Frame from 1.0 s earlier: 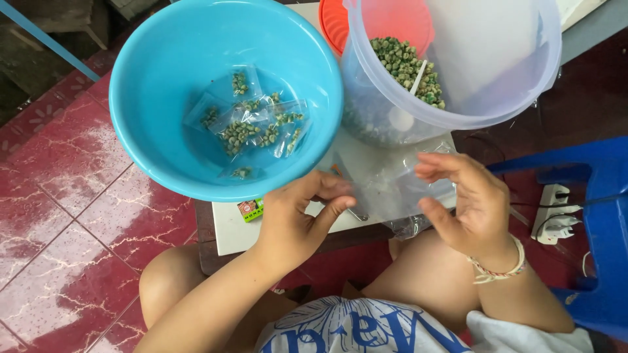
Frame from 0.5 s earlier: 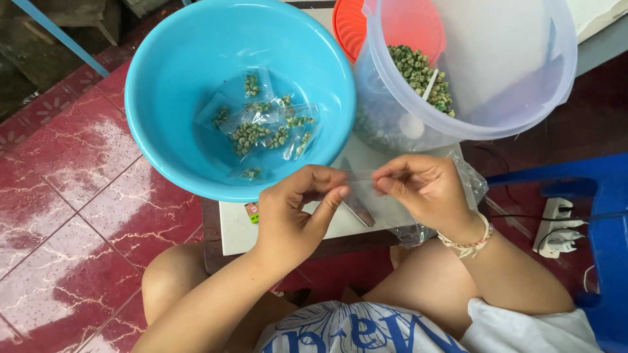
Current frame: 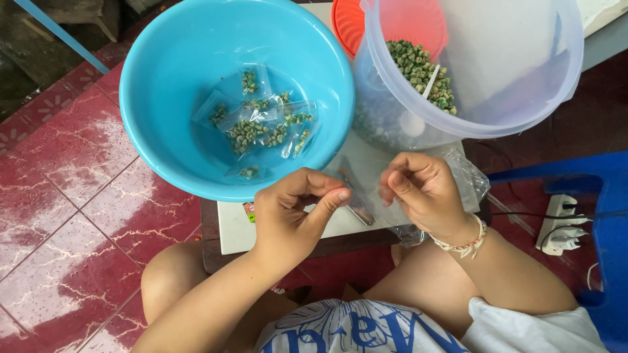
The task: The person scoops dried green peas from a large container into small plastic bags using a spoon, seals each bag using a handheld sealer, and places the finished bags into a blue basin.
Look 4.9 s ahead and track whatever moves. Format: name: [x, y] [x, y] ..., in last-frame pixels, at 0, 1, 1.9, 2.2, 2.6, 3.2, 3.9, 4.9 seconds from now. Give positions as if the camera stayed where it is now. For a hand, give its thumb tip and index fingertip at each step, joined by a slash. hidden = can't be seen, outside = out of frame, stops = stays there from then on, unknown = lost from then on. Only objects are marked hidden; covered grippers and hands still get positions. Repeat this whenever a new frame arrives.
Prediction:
small clear plastic bag: [367, 188] [371, 206] [372, 206] [372, 207] [371, 205] [370, 201] stops
white plastic spoon: [423, 101] [423, 101] [423, 101] [423, 101] [423, 102] [420, 62] [402, 105] [501, 64]
left hand: [346, 191]/[337, 186] [375, 229]/[355, 205] [373, 216]/[364, 210] [363, 215]/[353, 208] [361, 214]/[350, 206] [360, 211]/[350, 205] [360, 211]/[349, 203] [360, 208]/[351, 200]
right hand: [386, 174]/[382, 182] [371, 221]/[383, 223] [384, 209]/[378, 194] [496, 110]/[480, 98] [445, 111]/[423, 105] [428, 70]/[425, 56] [426, 101]/[419, 105] [558, 60]/[537, 50]

